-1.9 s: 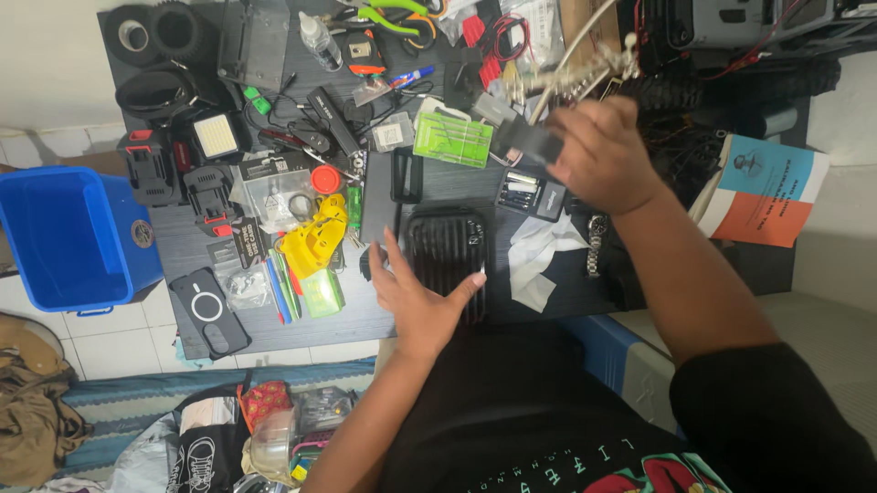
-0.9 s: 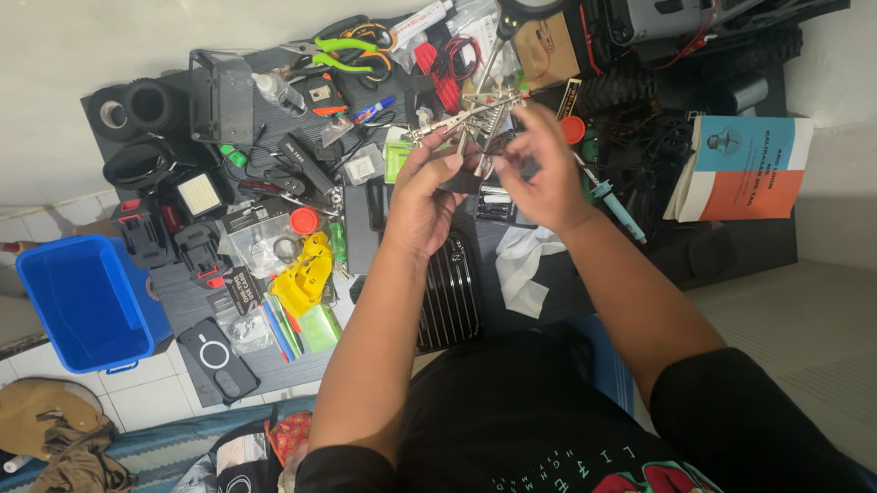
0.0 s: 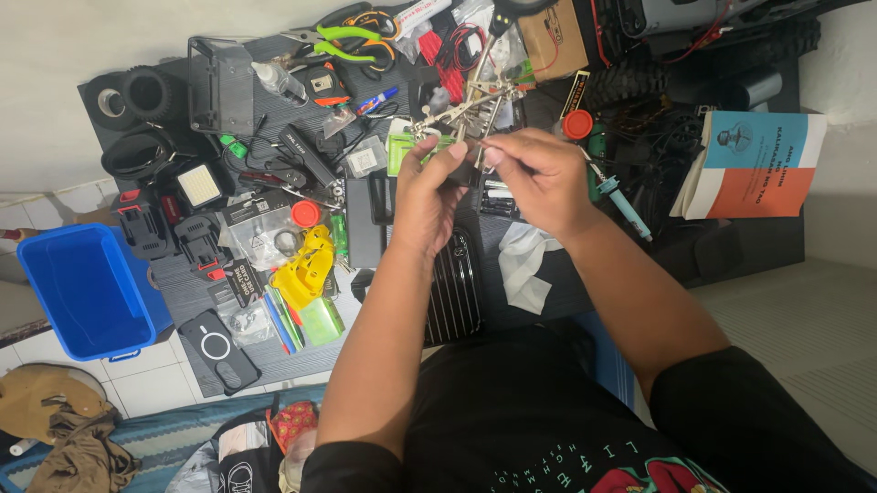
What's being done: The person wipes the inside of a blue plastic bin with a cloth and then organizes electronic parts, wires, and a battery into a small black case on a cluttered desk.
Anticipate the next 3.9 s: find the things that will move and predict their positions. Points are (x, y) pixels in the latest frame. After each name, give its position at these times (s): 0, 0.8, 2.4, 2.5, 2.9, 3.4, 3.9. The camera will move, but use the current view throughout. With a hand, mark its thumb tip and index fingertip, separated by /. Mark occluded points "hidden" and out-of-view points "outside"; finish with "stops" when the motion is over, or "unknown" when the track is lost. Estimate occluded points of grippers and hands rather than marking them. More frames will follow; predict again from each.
helping-hands soldering stand with magnifier: (471, 107) (382, 155) (165, 133) (155, 128) (206, 225) (272, 242) (252, 242)
left hand: (454, 147)/(437, 134) (364, 209)/(377, 181) (279, 353)/(265, 315) (276, 360)/(263, 326) (236, 271)/(233, 242) (289, 258)/(296, 234) (279, 261)/(294, 237)
right hand: (491, 152)/(482, 139) (523, 62)/(515, 56) (164, 95)/(153, 81) (148, 77)/(135, 56) (135, 189)/(144, 181) (177, 191)/(177, 142) (249, 282)/(204, 243)

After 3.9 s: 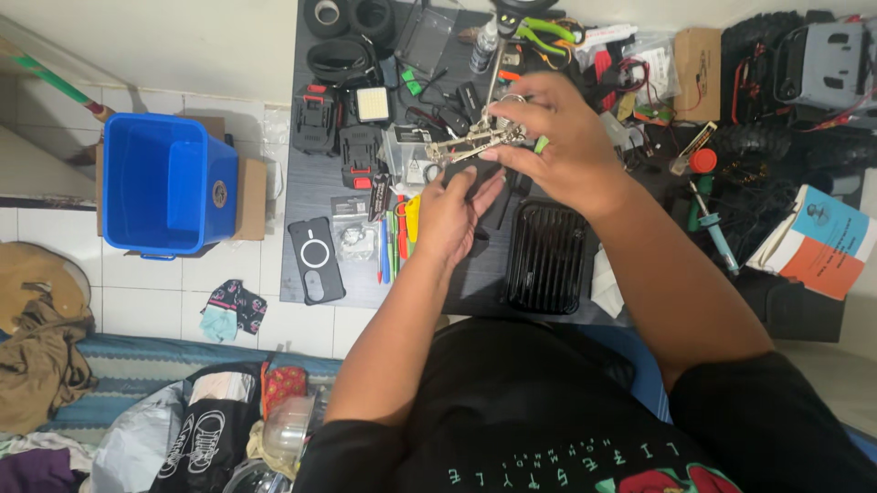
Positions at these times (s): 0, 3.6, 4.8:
helping-hands soldering stand with magnifier: (480, 134) (471, 49) hidden
left hand: (470, 168)/(478, 156) (441, 197)/(437, 179) (476, 164)/(470, 136)
right hand: (489, 158)/(493, 105) (493, 28)/(508, 18) (516, 267)/(552, 197)

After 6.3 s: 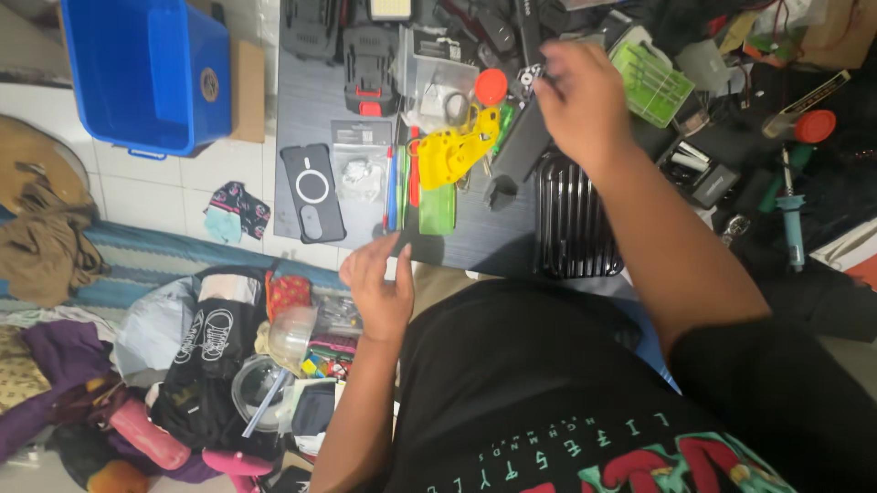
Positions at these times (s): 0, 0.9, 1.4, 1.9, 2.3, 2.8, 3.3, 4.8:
black ribbed hard case: (575, 219) (583, 213) (581, 213) (582, 219) (580, 220) (577, 213) (581, 199) (580, 197)
yellow plastic piece: (456, 148) (464, 158) (419, 192) (367, 153) (368, 140) stops
small green plastic box: (437, 208) (437, 208) (437, 208) (437, 208) (437, 208) (458, 221) (449, 214) (449, 214)
left hand: (407, 249)/(395, 235) (448, 166)/(441, 135) (390, 178)/(387, 168) (345, 150)/(337, 152) (381, 175)/(367, 160) (484, 230)/(483, 216) (594, 279)/(602, 189) (535, 223)/(537, 154)
right hand: (538, 92)/(549, 55) (537, 231)/(608, 172) (535, 232)/(607, 171) (531, 232)/(620, 182) (542, 248)/(644, 216) (541, 250)/(632, 227) (595, 240)/(607, 217) (618, 237)/(657, 198)

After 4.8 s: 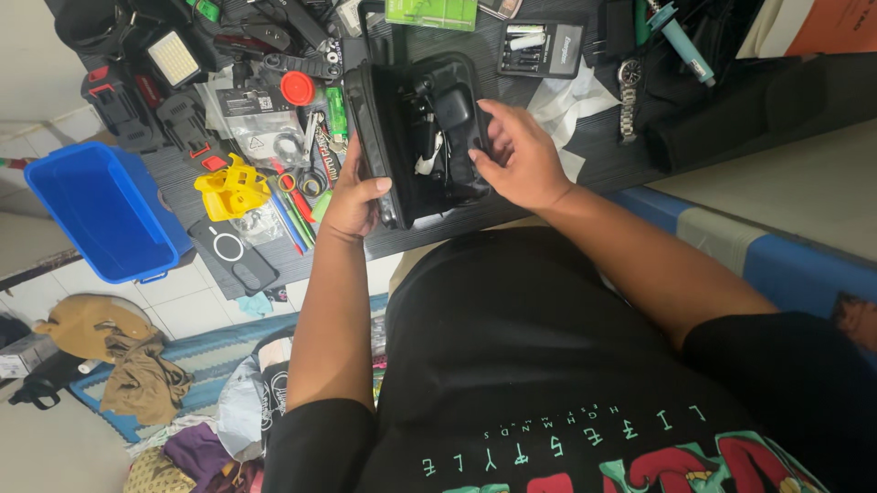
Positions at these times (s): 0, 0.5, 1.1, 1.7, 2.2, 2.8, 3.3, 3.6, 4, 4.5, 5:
black ribbed hard case: (418, 140) (412, 134) (436, 144) (442, 139) (447, 143) (447, 143) (447, 143) (447, 143) (447, 143) (447, 143) (458, 129)
black battery charger: (540, 49) (540, 49) (540, 49) (533, 48) (503, 108) (458, 148) (458, 163) (465, 174) (499, 138) (554, 145) (543, 131)
white AA battery: (526, 42) (526, 42) (526, 42) (508, 64) (485, 92) (449, 141) (437, 155) (447, 159) hidden hidden hidden
left hand: (386, 187)/(372, 121) (390, 182)/(379, 121) (417, 187)/(378, 117) (438, 184)/(385, 123) (465, 123)/(433, 82) (423, 147)/(448, 124) (421, 148)/(446, 143) (432, 149)/(453, 142) (462, 123)/(482, 114) (513, 174)/(490, 111) (521, 180)/(450, 103)
right hand: (474, 158)/(480, 102) (454, 112)/(446, 84) (519, 95)/(523, 67) (538, 85)/(523, 11) (482, 152)/(478, 57) (459, 156)/(460, 132) (451, 186)/(455, 140) (455, 181)/(462, 139) (483, 192)/(496, 109) (589, 139)/(533, 132) (546, 133)/(541, 115)

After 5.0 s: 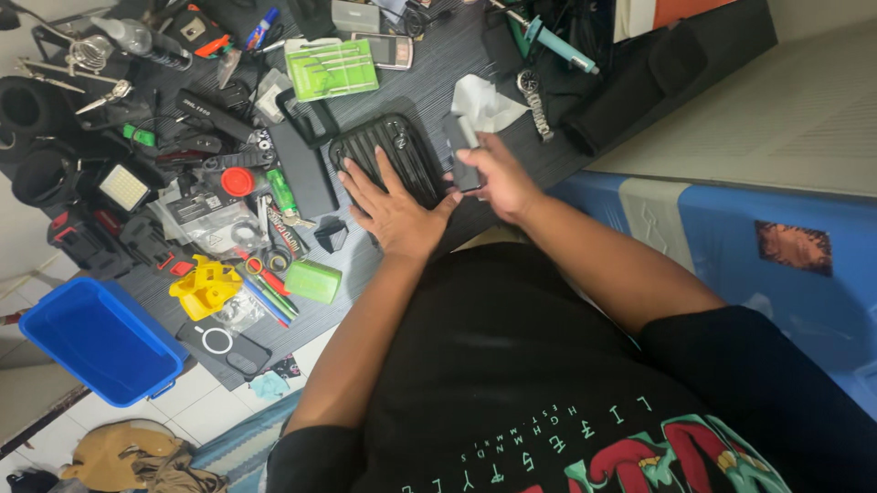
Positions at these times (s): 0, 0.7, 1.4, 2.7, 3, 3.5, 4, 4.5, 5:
black ribbed hard case: (388, 171) (387, 167) (389, 173) (368, 182) (372, 185) (376, 180) stops
black battery charger: (463, 151) (415, 170) hidden (404, 188) (404, 188) (407, 181) (410, 175) (414, 195) (411, 167)
small black strap-like accessory: hidden hidden hidden hidden (420, 195) (403, 169) hidden hidden hidden
left hand: (459, 199)/(373, 152) (419, 207)/(327, 156) (433, 199)/(364, 152) (398, 222)/(311, 159) (389, 225)/(317, 154) (405, 215)/(324, 155) (402, 210)/(316, 153) (393, 223)/(330, 153) (396, 211)/(325, 155)
right hand: (465, 152)/(460, 137) (411, 199)/(426, 142) (441, 170)/(442, 139) unknown

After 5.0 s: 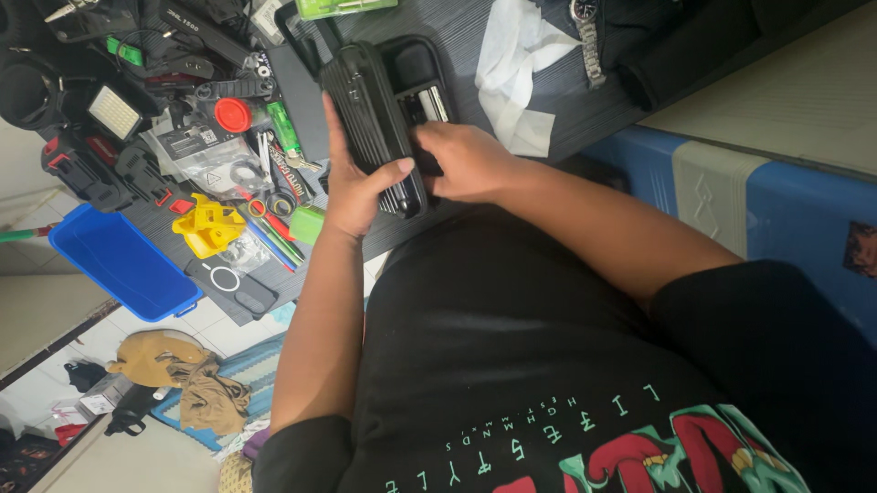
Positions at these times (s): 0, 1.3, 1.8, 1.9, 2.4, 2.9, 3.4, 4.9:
black ribbed hard case: (388, 126) (389, 133) (395, 129) (396, 129) (390, 129) (397, 125) (412, 119) (387, 151)
black battery charger: (426, 116) (432, 139) (469, 79) (486, 36) (500, 14) stops
small black strap-like accessory: hidden hidden hidden hidden (443, 108) (444, 167) (553, 78) (497, 105)
left hand: (404, 170)/(327, 95) (393, 177)/(326, 95) (387, 178)/(326, 100) (387, 177)/(326, 103) (388, 176)/(326, 99) (400, 173)/(334, 95) (460, 152)/(354, 84) (313, 240)/(302, 231)
right hand: (425, 184)/(406, 141) (458, 177)/(404, 92) (477, 129)/(458, 8) (487, 90)/outside (450, 125)/(446, 83) (439, 187)/(430, 162) (556, 87)/(561, 67) (408, 182)/(410, 176)

